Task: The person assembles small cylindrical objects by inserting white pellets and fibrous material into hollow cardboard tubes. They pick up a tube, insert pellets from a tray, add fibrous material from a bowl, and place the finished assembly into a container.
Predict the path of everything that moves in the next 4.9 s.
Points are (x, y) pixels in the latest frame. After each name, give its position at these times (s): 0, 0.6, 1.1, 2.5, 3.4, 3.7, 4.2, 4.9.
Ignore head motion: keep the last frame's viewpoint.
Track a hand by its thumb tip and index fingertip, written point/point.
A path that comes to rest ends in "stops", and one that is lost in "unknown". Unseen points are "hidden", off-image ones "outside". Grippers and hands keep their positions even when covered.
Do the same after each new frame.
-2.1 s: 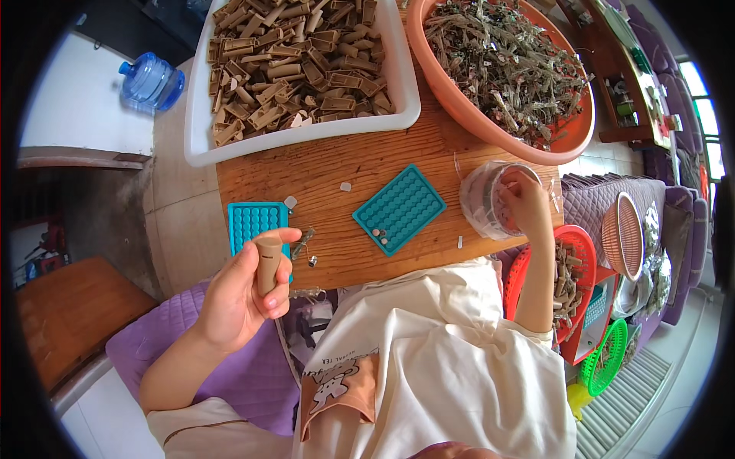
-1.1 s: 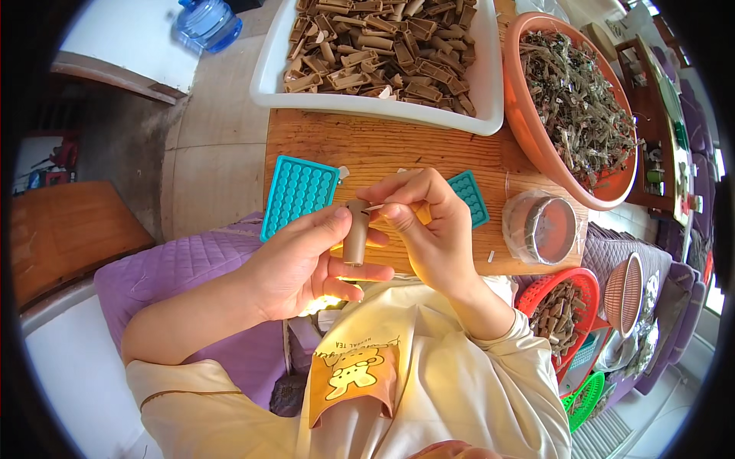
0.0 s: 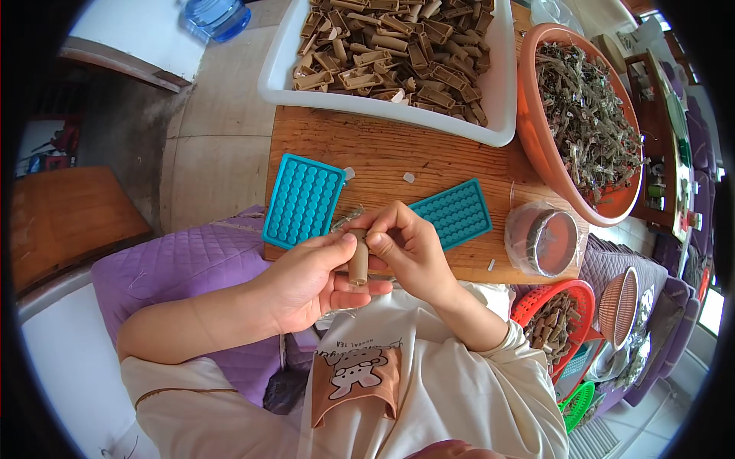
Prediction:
brown half-cylinder shell: (358, 257) (358, 268) (400, 311) (365, 226) (372, 249) (368, 244) (369, 255) hidden
left hand: (349, 233)/(372, 246) (360, 247)/(373, 255) (391, 301)/(402, 285) (364, 231)/(381, 216) (378, 250)/(386, 253) (366, 232)/(384, 252) (365, 236)/(385, 265) unknown
right hand: (369, 233)/(372, 235) (373, 259)/(382, 255) (416, 321)/(414, 293) (368, 257)/(388, 241) (591, 129)/(599, 124) (600, 123)/(600, 119) (679, 125)/(675, 115) (629, 125)/(626, 106)

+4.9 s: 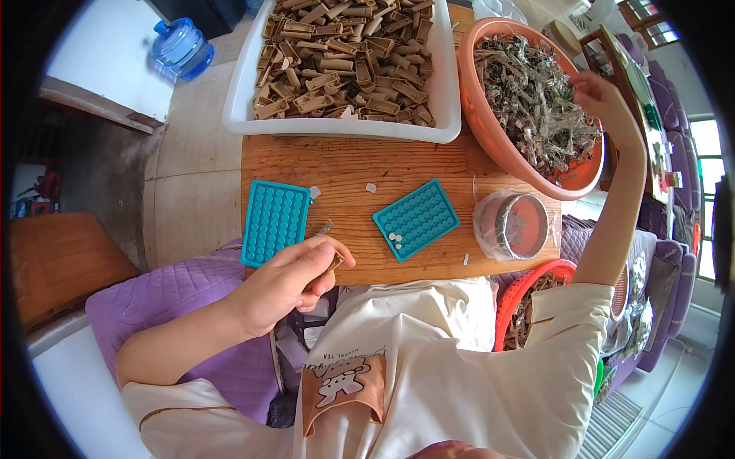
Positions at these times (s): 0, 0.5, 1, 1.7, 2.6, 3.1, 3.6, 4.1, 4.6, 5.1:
brown half-cylinder shell: hidden hidden (331, 264) (325, 266) (302, 224) (315, 247) (317, 247) (305, 214) (298, 216) (292, 219)
wire bundle with small circuit board: hidden hidden hidden hidden (429, 215) (336, 250) (334, 251) (308, 223) (299, 211) (290, 212)
right hand: (576, 96)/(571, 79) (582, 88)/(579, 83) (607, 81)/(602, 66) (558, 121)/(552, 93) (425, 189)/(429, 180) (332, 260)/(349, 250) (327, 263)/(347, 252) (324, 260)/(316, 229) (326, 248)/(315, 210) (316, 256)/(329, 206)

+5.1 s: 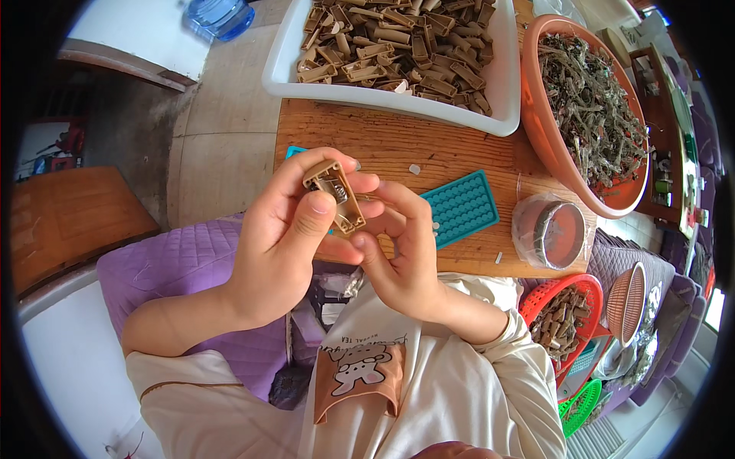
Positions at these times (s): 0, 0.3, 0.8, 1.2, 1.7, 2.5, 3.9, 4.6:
brown half-cylinder shell: (335, 197) (348, 200) (354, 202) (372, 235) (375, 240) (369, 252) (375, 252) (384, 258)
wire bundle with small circuit board: (334, 189) (346, 191) (353, 208) (370, 222) (374, 226) (369, 238) (373, 250) (381, 255)
small silver button cell: (436, 234) (436, 234) (436, 234) (436, 234) (413, 239) (374, 248) hidden hidden
small silver button cell: (436, 229) (436, 229) (436, 229) (436, 229) (436, 229) (436, 229) hidden (419, 240)
left hand: (324, 185)/(350, 159) (326, 177)/(361, 169) (360, 217)/(372, 197) (377, 230)/(386, 202) (381, 234)/(389, 210) (369, 248)/(391, 236) (373, 260)/(393, 251) (384, 266)/(400, 252)
right hand: (353, 238)/(376, 186) (364, 229)/(384, 158) (349, 224)/(361, 178) (441, 225)/(446, 208) (438, 217)/(437, 210) (440, 209)/(446, 192) (435, 234)/(449, 219) (424, 243)/(436, 229)

